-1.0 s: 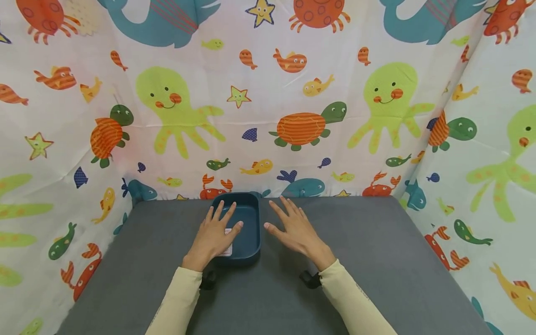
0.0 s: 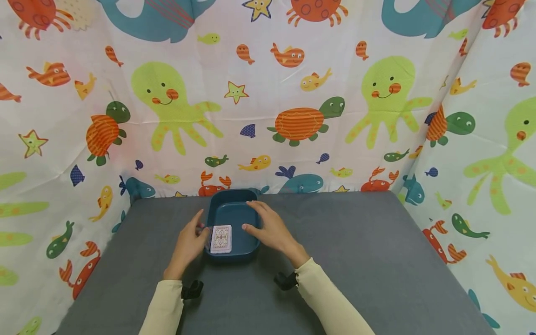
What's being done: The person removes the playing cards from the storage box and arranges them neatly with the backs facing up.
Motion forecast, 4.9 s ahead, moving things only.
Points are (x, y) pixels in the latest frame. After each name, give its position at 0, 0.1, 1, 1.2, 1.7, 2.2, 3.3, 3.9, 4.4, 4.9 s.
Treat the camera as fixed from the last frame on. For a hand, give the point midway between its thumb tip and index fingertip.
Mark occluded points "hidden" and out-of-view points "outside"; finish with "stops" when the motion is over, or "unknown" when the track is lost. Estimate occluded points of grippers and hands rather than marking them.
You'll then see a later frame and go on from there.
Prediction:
playing card with red patterned back: (221, 239) (221, 239) (221, 239) (221, 239) (221, 239) (221, 239) (221, 236) (221, 226) (222, 215) (239, 218)
right hand: (247, 213) (246, 213) (231, 215) (228, 217) (227, 220) (228, 225) (228, 227) (229, 214) (232, 202) (247, 203)

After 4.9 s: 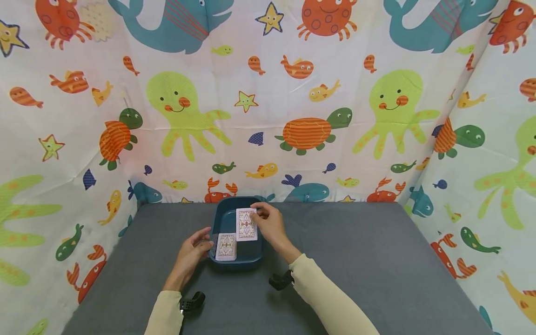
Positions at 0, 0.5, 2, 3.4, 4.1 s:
playing card with red patterned back: (246, 224) (269, 222) (281, 220) stops
right hand: (254, 210) (276, 207) (288, 209) (284, 212) (286, 205)

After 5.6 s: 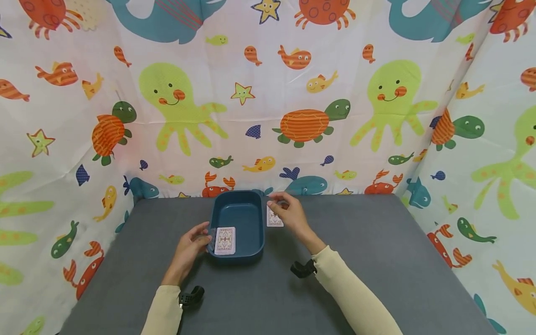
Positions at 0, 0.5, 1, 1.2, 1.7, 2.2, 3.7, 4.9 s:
playing card with red patterned back: (225, 240) (225, 240) (225, 240) (225, 240) (225, 240) (225, 240) (225, 240) (228, 228)
right hand: (271, 200) (260, 204) (249, 205) (243, 207) (233, 211) (228, 219) (233, 231) (235, 214)

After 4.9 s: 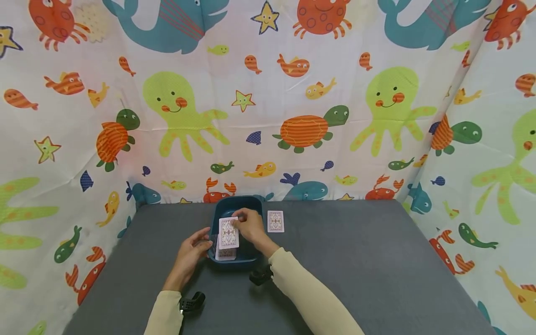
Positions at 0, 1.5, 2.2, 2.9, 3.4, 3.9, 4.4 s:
playing card with red patterned back: (229, 233) (274, 225) (294, 221) stops
right hand: (235, 219) (280, 210) (300, 206) stops

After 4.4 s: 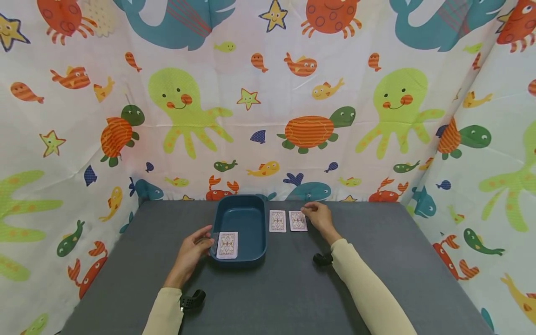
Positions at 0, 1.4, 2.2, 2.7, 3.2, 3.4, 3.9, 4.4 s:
right hand: (305, 207) (296, 221) (273, 223) (253, 221) (239, 218) (236, 219) (233, 223) (231, 226)

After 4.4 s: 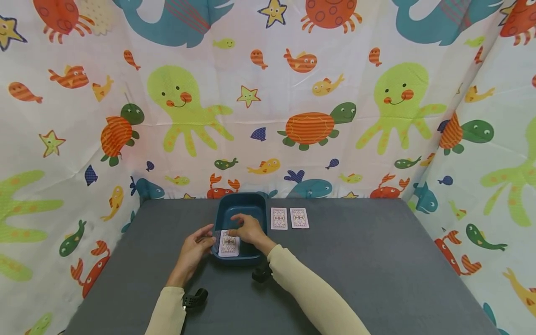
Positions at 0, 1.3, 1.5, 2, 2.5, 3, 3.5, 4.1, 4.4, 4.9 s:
playing card with red patterned back: (229, 243) (229, 242) (229, 242) (230, 239) (231, 231) (239, 228) (253, 229) (276, 224) (287, 225) (307, 227)
right hand: (232, 224) (236, 236) (236, 235) (238, 227) (240, 217) (247, 214) (261, 215) (284, 209) (295, 210) (313, 212)

